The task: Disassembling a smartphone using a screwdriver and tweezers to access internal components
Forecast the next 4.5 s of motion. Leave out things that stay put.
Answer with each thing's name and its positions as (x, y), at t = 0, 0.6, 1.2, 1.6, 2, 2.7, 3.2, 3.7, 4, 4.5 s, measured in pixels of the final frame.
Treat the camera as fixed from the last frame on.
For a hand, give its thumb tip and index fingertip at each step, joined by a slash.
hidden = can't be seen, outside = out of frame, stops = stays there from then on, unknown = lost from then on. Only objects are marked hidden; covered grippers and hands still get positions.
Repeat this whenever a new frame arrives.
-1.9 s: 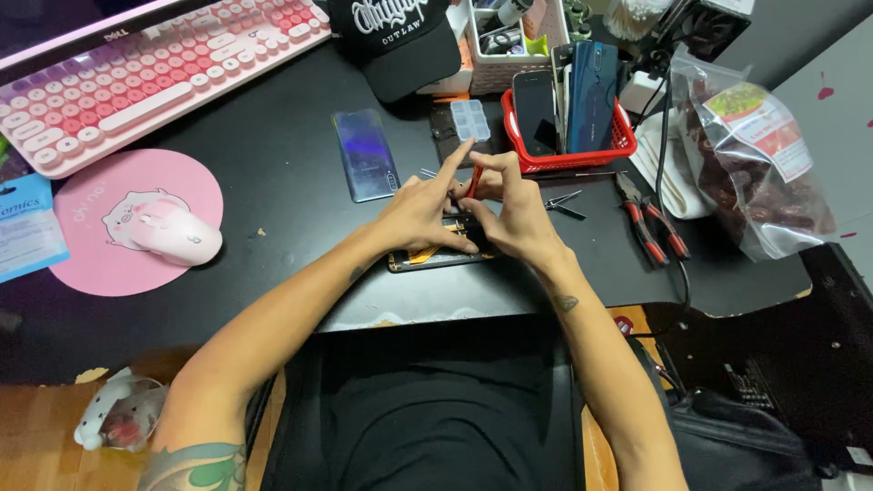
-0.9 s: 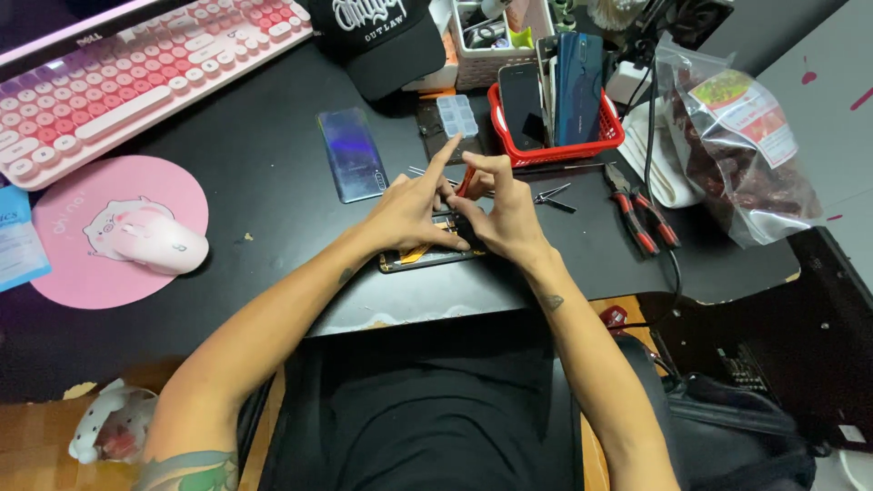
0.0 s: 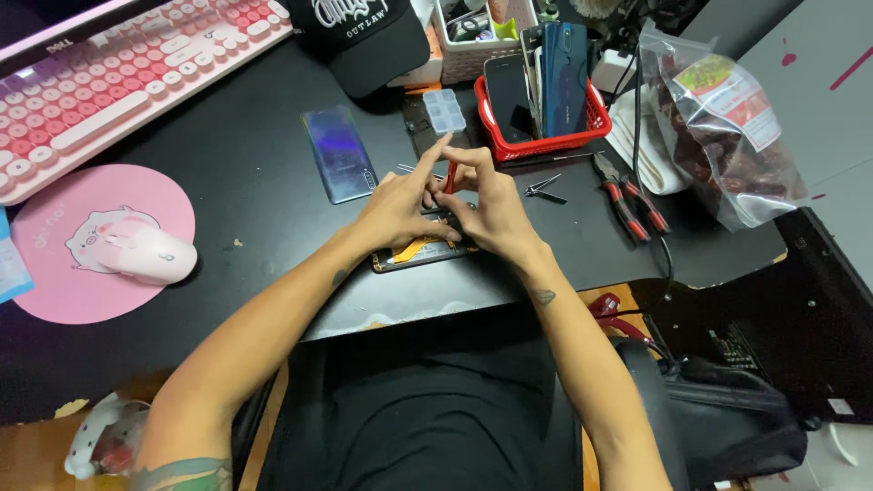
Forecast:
red precision screwdriver: (450, 179) (457, 178) (454, 178) (483, 170) (520, 211) (514, 214) (503, 220) (511, 222) stops
opened smartphone with orange flex cables: (426, 243) (426, 242) (427, 244) (430, 246) (430, 253) (444, 270) (439, 276) (451, 271) (449, 276) (448, 283)
left hand: (455, 245)/(448, 139) (455, 245)/(450, 137) (459, 244)/(448, 138) (457, 248)/(451, 145) (446, 195)/(436, 196) (447, 254)/(452, 212) (447, 253)/(444, 215) (452, 254)/(442, 231) (449, 253)/(440, 233) (449, 259)/(450, 238)
right hand: (441, 197)/(448, 153) (448, 199)/(459, 152) (441, 194)/(453, 150) (459, 182)/(500, 130) (502, 225)/(497, 211) (482, 257)/(489, 202) (480, 269)/(479, 222) (483, 252)/(491, 249) (476, 257)/(479, 246) (480, 258)/(484, 253)

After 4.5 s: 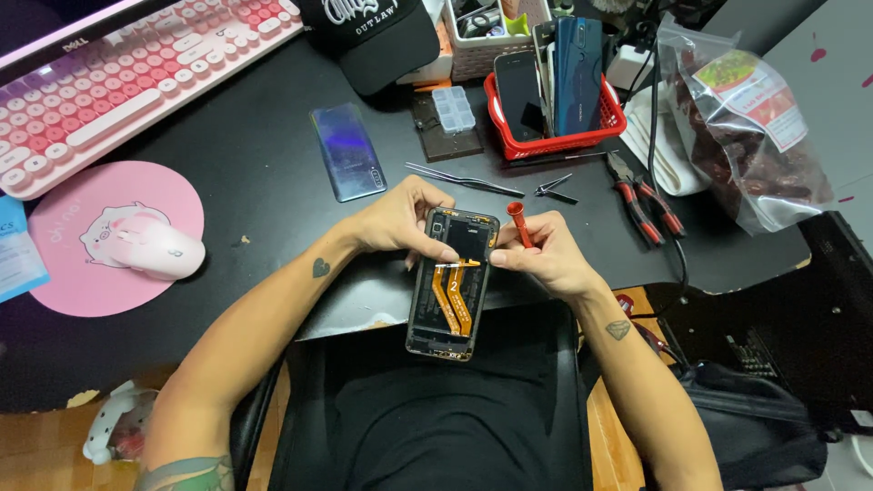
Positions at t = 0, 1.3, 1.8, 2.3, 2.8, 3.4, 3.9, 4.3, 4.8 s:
red precision screwdriver: (522, 228) (532, 223) (521, 213) (538, 202) (551, 201) stops
opened smartphone with orange flex cables: (453, 284) (463, 277) (461, 244) (433, 238) stops
left hand: (454, 260)/(455, 239) (444, 215)/(464, 216) (446, 241)/(460, 204) (409, 238)/(393, 217) (454, 130)/(471, 123) (457, 126)/(477, 113) (457, 124)/(484, 117) (443, 130)/(466, 116) (465, 128)/(476, 112)
right hand: (484, 260)/(490, 255) (494, 247)/(492, 238) (505, 218)/(519, 238) (529, 190)/(518, 219) (541, 184)/(530, 173) (549, 181)/(539, 166) stops

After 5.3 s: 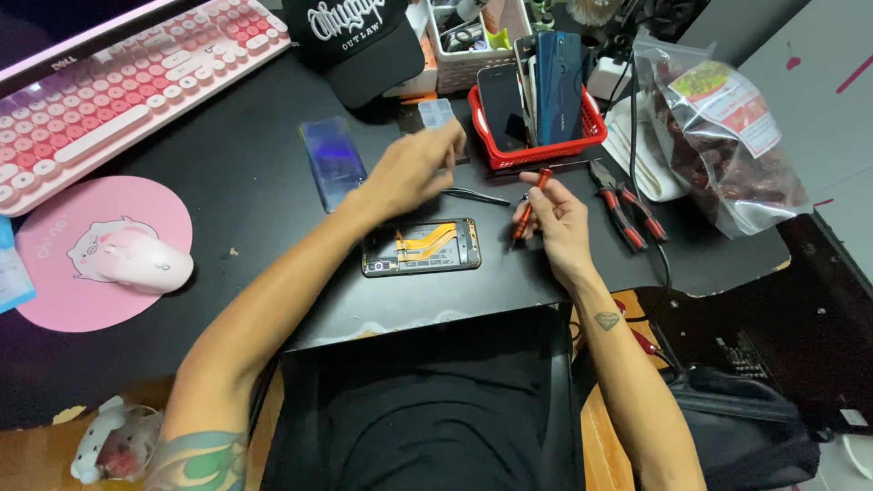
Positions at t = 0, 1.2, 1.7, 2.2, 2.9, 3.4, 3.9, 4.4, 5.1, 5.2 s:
red precision screwdriver: (529, 207) (523, 201) (530, 207) (529, 207) (531, 203) (522, 205) (504, 195) (493, 195) stops
left hand: (449, 176)/(456, 155) (474, 231)/(481, 228) (479, 237)/(471, 233) (476, 230)/(465, 234) (475, 221)/(463, 233) (475, 230)/(467, 224) (482, 229)/(472, 211) (471, 233)/(478, 197) (463, 246)/(478, 197) (463, 248)/(480, 195)
right hand: (533, 189)/(522, 174) (537, 194)/(537, 170) (547, 203)/(550, 185) (545, 203)/(547, 184) (551, 198)/(552, 181) (536, 201)/(541, 188) (506, 199)/(534, 161) (488, 208)/(510, 158) (482, 215)/(502, 167) (482, 215)/(502, 167)

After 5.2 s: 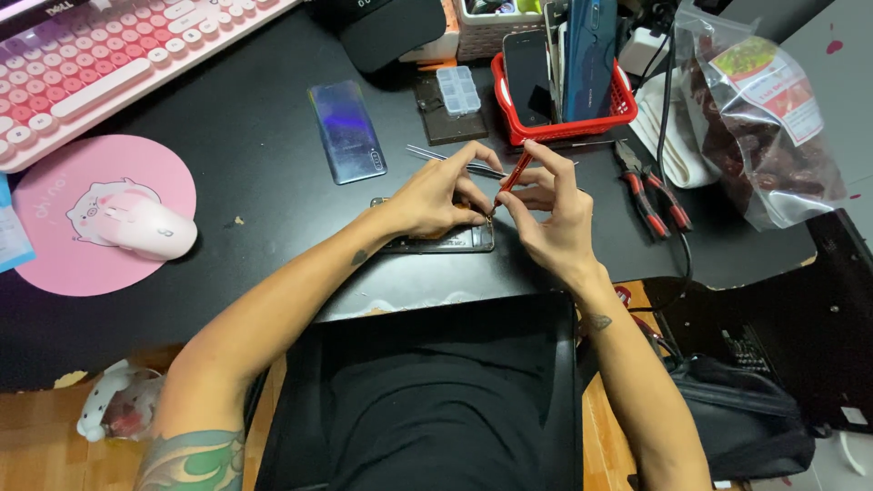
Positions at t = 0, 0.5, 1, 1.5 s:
right hand: (503, 194)/(529, 142) (503, 194)/(527, 145) (496, 200)/(521, 162) (490, 200)/(530, 151)

